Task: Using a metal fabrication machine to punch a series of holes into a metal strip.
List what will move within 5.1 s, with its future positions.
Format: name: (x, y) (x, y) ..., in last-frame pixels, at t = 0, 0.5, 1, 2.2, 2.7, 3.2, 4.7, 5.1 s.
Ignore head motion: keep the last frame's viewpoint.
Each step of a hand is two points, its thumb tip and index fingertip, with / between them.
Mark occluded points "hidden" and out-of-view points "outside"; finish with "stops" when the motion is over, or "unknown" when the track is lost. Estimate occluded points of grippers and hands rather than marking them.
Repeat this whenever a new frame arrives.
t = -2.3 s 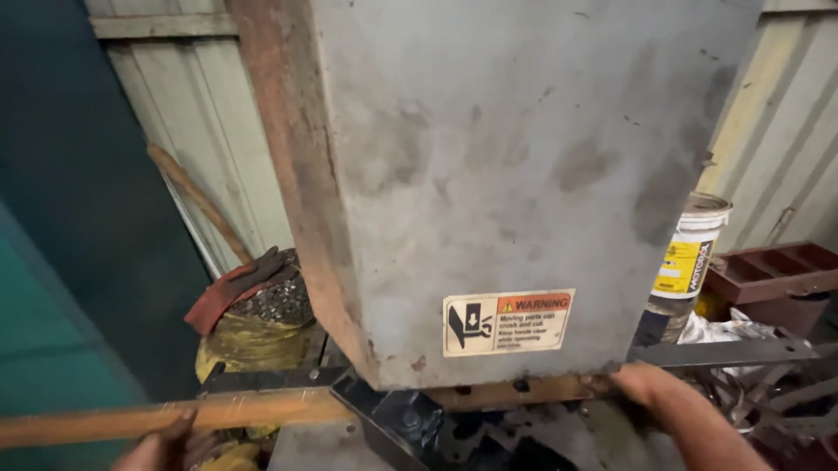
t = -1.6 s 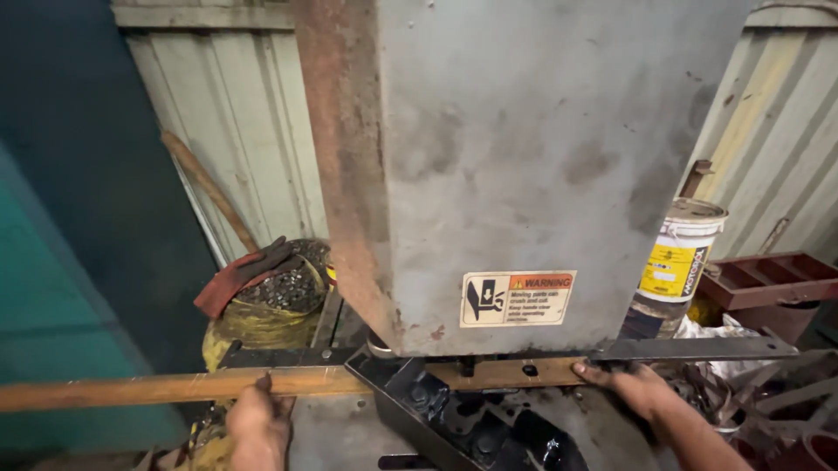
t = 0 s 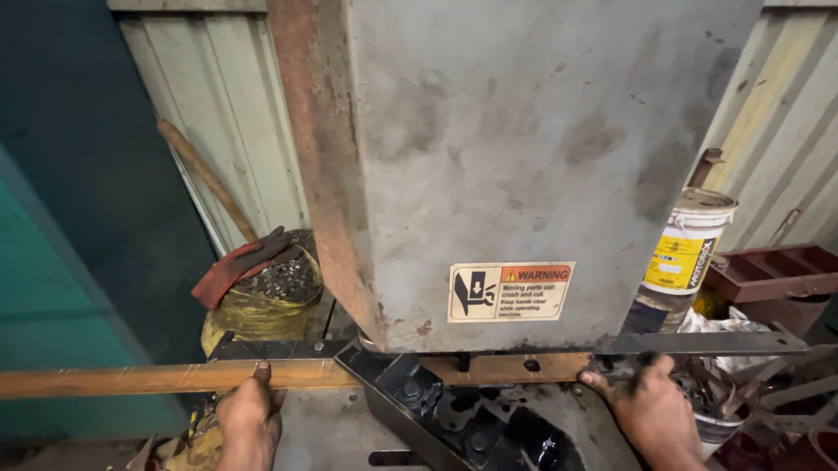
black hinged punch guard with handle: (458, 419) (458, 419) (458, 419) (482, 371) (477, 371) hidden (468, 412) (468, 412)
left hand: (263, 365)/(261, 366) (263, 359)/(259, 359) (271, 354)/(263, 355) (201, 370)/(212, 369) (290, 361)/(277, 364) (289, 358)/(273, 368) (255, 365)/(254, 376) (258, 370)/(254, 372)
right hand: (586, 375)/(656, 375) (592, 391)/(641, 380) (657, 446)/(642, 428) (598, 342)/(613, 326) (599, 347)/(609, 331) unknown

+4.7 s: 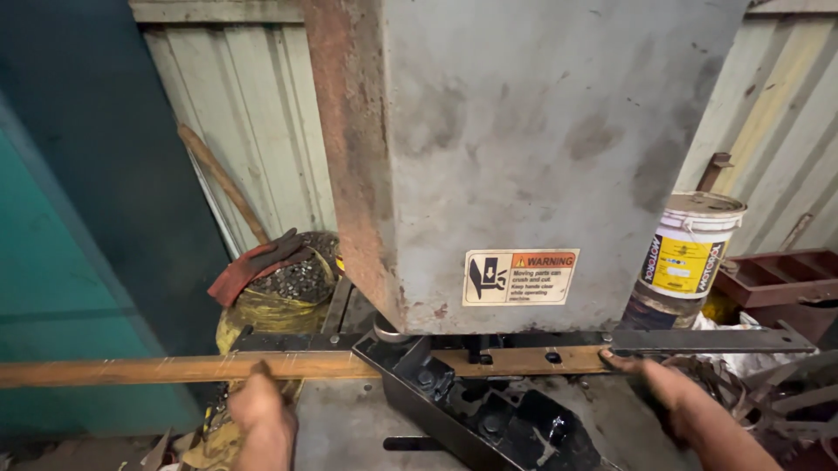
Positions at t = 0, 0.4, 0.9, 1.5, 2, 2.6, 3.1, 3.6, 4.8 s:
long rusty metal strip: (308, 365) (319, 363) (321, 359) (328, 362) (330, 365) (331, 363) stops
black hinged punch guard with handle: (477, 408) (477, 408) (477, 408) (477, 408) (477, 408) (477, 408) (477, 408) (477, 408) (479, 361)
left hand: (269, 360)/(268, 371) (272, 364)/(268, 367) (268, 356)/(265, 360) (282, 359)/(275, 360) (274, 359)/(270, 360) (279, 354)/(275, 353) stops
right hand: (608, 357)/(624, 373) (620, 356)/(638, 373) (629, 355)/(634, 371) (649, 349)/(650, 360) (636, 362)/(641, 365) (647, 356)/(649, 351) (649, 351)/(659, 344) (650, 365)/(658, 366) (595, 341)/(614, 332)

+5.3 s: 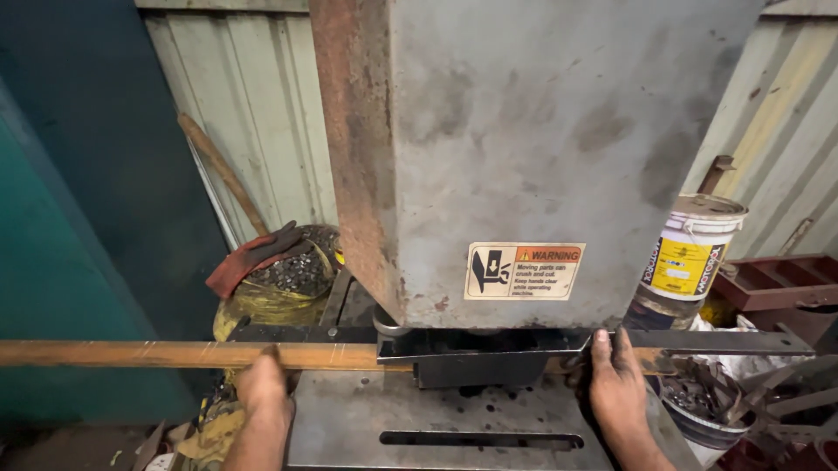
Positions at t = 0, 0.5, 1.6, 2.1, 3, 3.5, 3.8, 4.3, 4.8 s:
black hinged punch guard with handle: (482, 357) (485, 377) (482, 398) (482, 398) (482, 398) (477, 391) (479, 362) (477, 351) (479, 353)
left hand: (274, 341)/(271, 345) (256, 346)/(270, 344) (287, 351)/(282, 343) (279, 351)/(269, 343) (279, 346)/(272, 340) (281, 345)/(275, 339) (282, 347)/(273, 341) (277, 343)/(276, 344) (273, 345)/(271, 341)
right hand: (602, 335)/(610, 322) (621, 368)/(618, 353) (686, 345)/(683, 349) (658, 354)/(663, 346) (658, 350)/(663, 345) outside/(617, 457) (600, 354)/(615, 337) (591, 327)/(611, 318) (595, 330)/(612, 324)

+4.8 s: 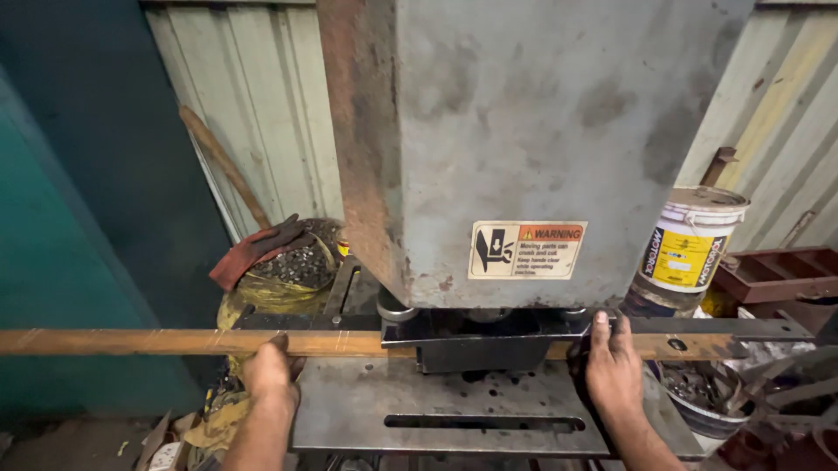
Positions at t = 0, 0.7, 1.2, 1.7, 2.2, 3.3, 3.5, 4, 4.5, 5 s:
black hinged punch guard with handle: (484, 341) (484, 345) (497, 383) (497, 383) (497, 383) (497, 383) (497, 383) (497, 383) (497, 383) (501, 377)
left hand: (281, 335)/(279, 332) (282, 336)/(281, 334) (266, 341)/(273, 341) (239, 346)/(254, 356) (277, 351)/(274, 355) (279, 345)/(274, 339) (277, 346)/(275, 343) (280, 346)/(275, 340) (281, 338)/(276, 335) (285, 337)/(279, 333)
right hand: (599, 319)/(615, 314) (606, 336)/(602, 327) (642, 351)/(688, 369) (682, 339)/(686, 336) (723, 365)/(729, 351) (675, 353)/(686, 340) (672, 351)/(687, 334) (672, 353)/(693, 340) (670, 356)/(682, 346) (627, 419)/(629, 396)

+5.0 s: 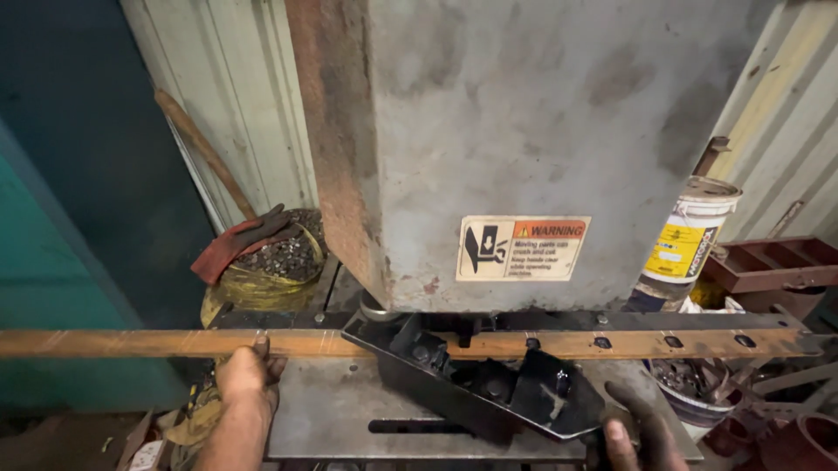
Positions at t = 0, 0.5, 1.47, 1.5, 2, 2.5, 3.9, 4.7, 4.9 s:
black hinged punch guard with handle: (487, 378) (477, 346) (475, 344) (474, 345) (479, 362) (486, 384) stops
left hand: (264, 338)/(258, 333) (266, 340)/(263, 338) (262, 339)/(258, 336) (261, 338)/(257, 335) (264, 341)/(265, 342) (170, 339)/(188, 347) (257, 337)/(257, 339) stops
right hand: (615, 418)/(618, 394) (596, 321)/(606, 309) (597, 317)/(614, 303) (597, 317)/(613, 302) (618, 352)/(616, 348) (642, 345)/(663, 336) (659, 337)/(673, 331) (658, 338)/(670, 328) (656, 340)/(666, 329)

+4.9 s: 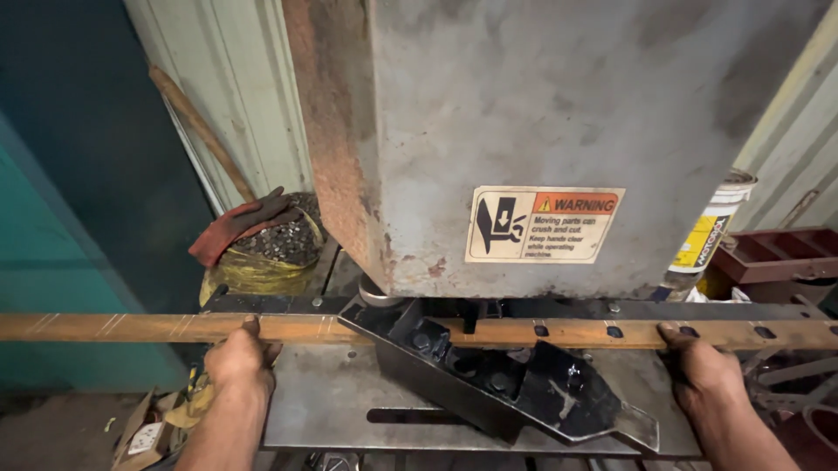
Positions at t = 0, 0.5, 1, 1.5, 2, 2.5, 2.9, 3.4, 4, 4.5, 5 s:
black hinged punch guard with handle: (490, 370) (486, 367) (481, 329) (478, 327) (478, 327) (484, 335) (488, 364) stops
left hand: (252, 317)/(251, 320) (254, 315)/(250, 317) (256, 316)/(249, 317) (253, 315)/(247, 316) (254, 314)/(240, 312) (253, 315)/(255, 317) (183, 323)/(197, 321) (268, 321)/(270, 315) (244, 325)/(240, 317) (249, 319)/(247, 318) (250, 316)/(251, 320)
right hand: (669, 326)/(678, 315) (656, 408)/(668, 388) (607, 319)/(614, 306) (605, 300)/(612, 294) (607, 304)/(620, 299) (624, 341)/(619, 334) (657, 330)/(663, 344) (699, 325)/(699, 330) (670, 324)/(681, 322) stops

